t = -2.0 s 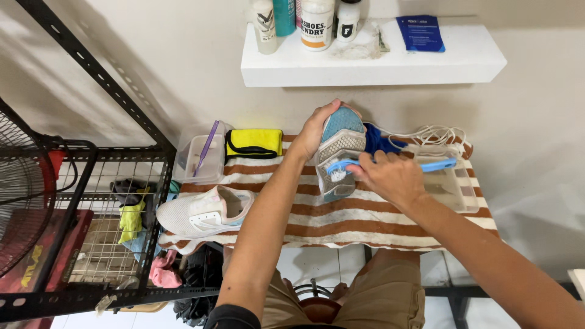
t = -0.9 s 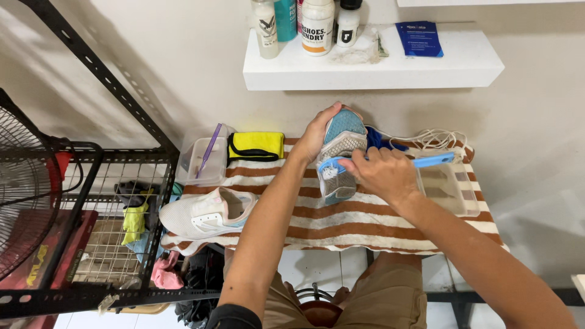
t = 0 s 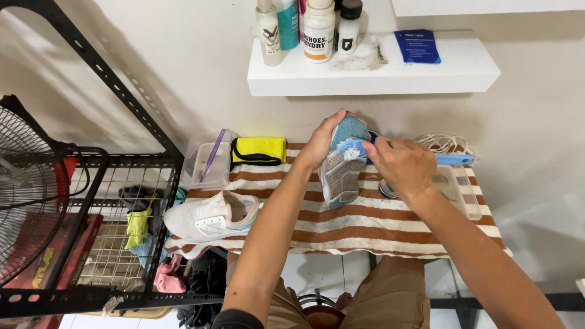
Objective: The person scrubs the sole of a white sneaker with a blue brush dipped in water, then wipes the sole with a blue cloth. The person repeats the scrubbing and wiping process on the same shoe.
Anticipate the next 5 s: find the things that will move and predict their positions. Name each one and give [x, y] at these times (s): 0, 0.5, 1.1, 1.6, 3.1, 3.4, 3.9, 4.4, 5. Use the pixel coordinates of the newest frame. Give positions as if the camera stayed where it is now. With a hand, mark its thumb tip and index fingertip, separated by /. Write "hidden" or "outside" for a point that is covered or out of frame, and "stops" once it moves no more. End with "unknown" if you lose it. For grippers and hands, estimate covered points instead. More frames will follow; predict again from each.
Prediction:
long-handled blue brush: [404, 154] [403, 155] [407, 157] [395, 170] [395, 171] [390, 176] [393, 181] [406, 178] [402, 171]
left hand: [363, 112]/[366, 121] [355, 110]/[366, 124] [351, 108]/[363, 121] [353, 107]/[363, 117] [355, 109]/[369, 120] [344, 109]/[357, 118] stops
right hand: [367, 150]/[389, 158] [365, 150]/[385, 158] [369, 154]/[389, 160] [354, 172]/[376, 178] [358, 171]/[375, 178] [366, 164]/[375, 178] [371, 165]/[378, 186] [385, 163]/[393, 182] [382, 159]/[388, 172]

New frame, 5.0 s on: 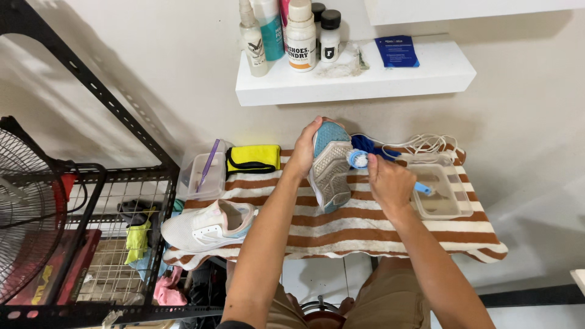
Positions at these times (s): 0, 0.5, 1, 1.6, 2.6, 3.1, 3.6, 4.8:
long-handled blue brush: [390, 175] [377, 175] [371, 175] [365, 177] [370, 173] [379, 169] [376, 169] [388, 166]
right hand: [370, 164]/[377, 176] [357, 165]/[363, 173] [355, 160]/[360, 176] [348, 160]/[351, 181] [357, 153]/[358, 175] [351, 159]/[363, 173] [345, 163]/[361, 174] [344, 171]/[366, 173]

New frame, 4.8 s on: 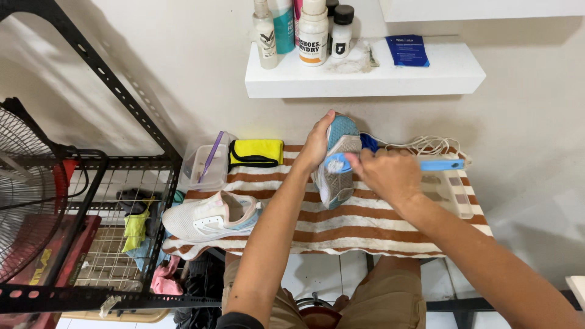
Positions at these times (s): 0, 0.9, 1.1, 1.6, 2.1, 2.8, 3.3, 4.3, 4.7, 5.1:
long-handled blue brush: [395, 164] [376, 180] [374, 181] [383, 169] [384, 169] [377, 184] [360, 189] [362, 183] [356, 196] [359, 199]
left hand: [345, 114]/[349, 123] [331, 114]/[332, 118] [331, 115]/[338, 120] [330, 115]/[337, 129] [325, 115]/[333, 128] [325, 112]/[326, 120] [309, 123]/[315, 122] [309, 126]/[324, 133] stops
right hand: [351, 167]/[373, 170] [343, 178]/[358, 182] [346, 178]/[358, 183] [356, 167]/[369, 172] [358, 166]/[369, 171] [354, 173]/[365, 192] [348, 176]/[341, 203] [355, 166]/[344, 193] [350, 181]/[337, 207] [353, 179]/[345, 208]

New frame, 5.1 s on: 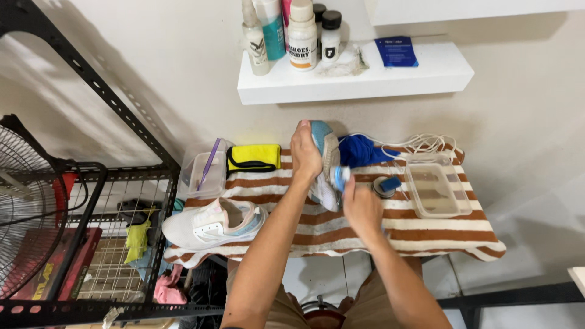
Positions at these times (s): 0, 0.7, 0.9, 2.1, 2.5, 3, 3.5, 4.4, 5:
long-handled blue brush: [356, 201] [352, 199] [359, 175] [364, 187] [366, 194] [367, 199] [371, 186] [382, 179] [444, 181]
left hand: [304, 128]/[320, 134] [301, 125]/[309, 125] [306, 127]/[320, 131] [319, 127]/[334, 140] [322, 127]/[333, 140] [315, 117]/[323, 121] [320, 112]/[322, 122] [327, 115]/[328, 125] [322, 117]/[338, 125]
right hand: [350, 182]/[343, 210] [349, 182]/[338, 208] [354, 161]/[344, 187] [359, 170]/[348, 196] [360, 177]/[349, 206] [349, 185]/[357, 207] [342, 185]/[354, 185] [349, 185]/[366, 185] [406, 166]/[421, 181]

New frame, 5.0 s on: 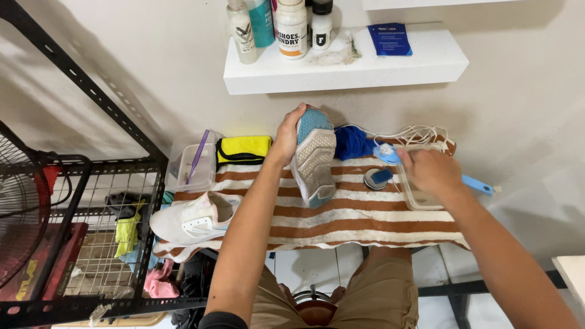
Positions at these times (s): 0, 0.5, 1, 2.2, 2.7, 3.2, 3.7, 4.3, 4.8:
long-handled blue brush: [435, 172] [457, 197] [465, 195] [468, 193] [453, 193] [478, 195] [459, 196] [459, 193] [466, 197]
right hand: [398, 158]/[412, 173] [433, 191]/[419, 171] [439, 182]/[435, 159] [432, 184]/[431, 189] [421, 184]/[416, 177] [438, 185]/[444, 199] [425, 178]/[433, 198] [439, 180]/[446, 179] [443, 189]/[437, 169]

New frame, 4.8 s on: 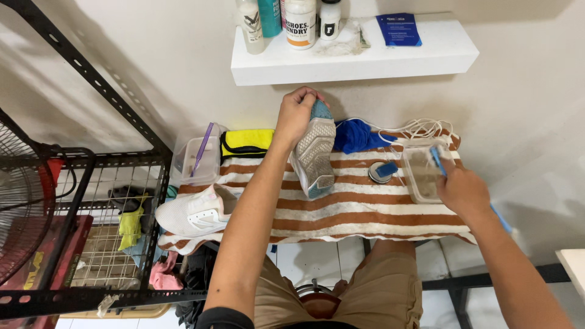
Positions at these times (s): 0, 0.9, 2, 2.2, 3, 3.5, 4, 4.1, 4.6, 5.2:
long-handled blue brush: [470, 190] [463, 186] [341, 190] [336, 208] [336, 194] [333, 189] [331, 207] [335, 223] [336, 203] [329, 203]
left hand: [316, 98]/[324, 105] [292, 111]/[307, 117] [304, 108]/[314, 104] [290, 103]/[303, 101] [296, 98]/[310, 98] [303, 96]/[316, 97] [293, 98]/[308, 98] [289, 100]/[307, 103] [299, 96]/[313, 96] [292, 98]/[307, 98]
right hand: [447, 183]/[442, 163] [452, 179]/[453, 156] [333, 178]/[337, 154] [325, 197]/[324, 171] [327, 187]/[329, 162] [326, 183]/[330, 158] [321, 207]/[321, 183] [322, 223]/[324, 199] [324, 200]/[324, 178] [317, 204]/[316, 179]

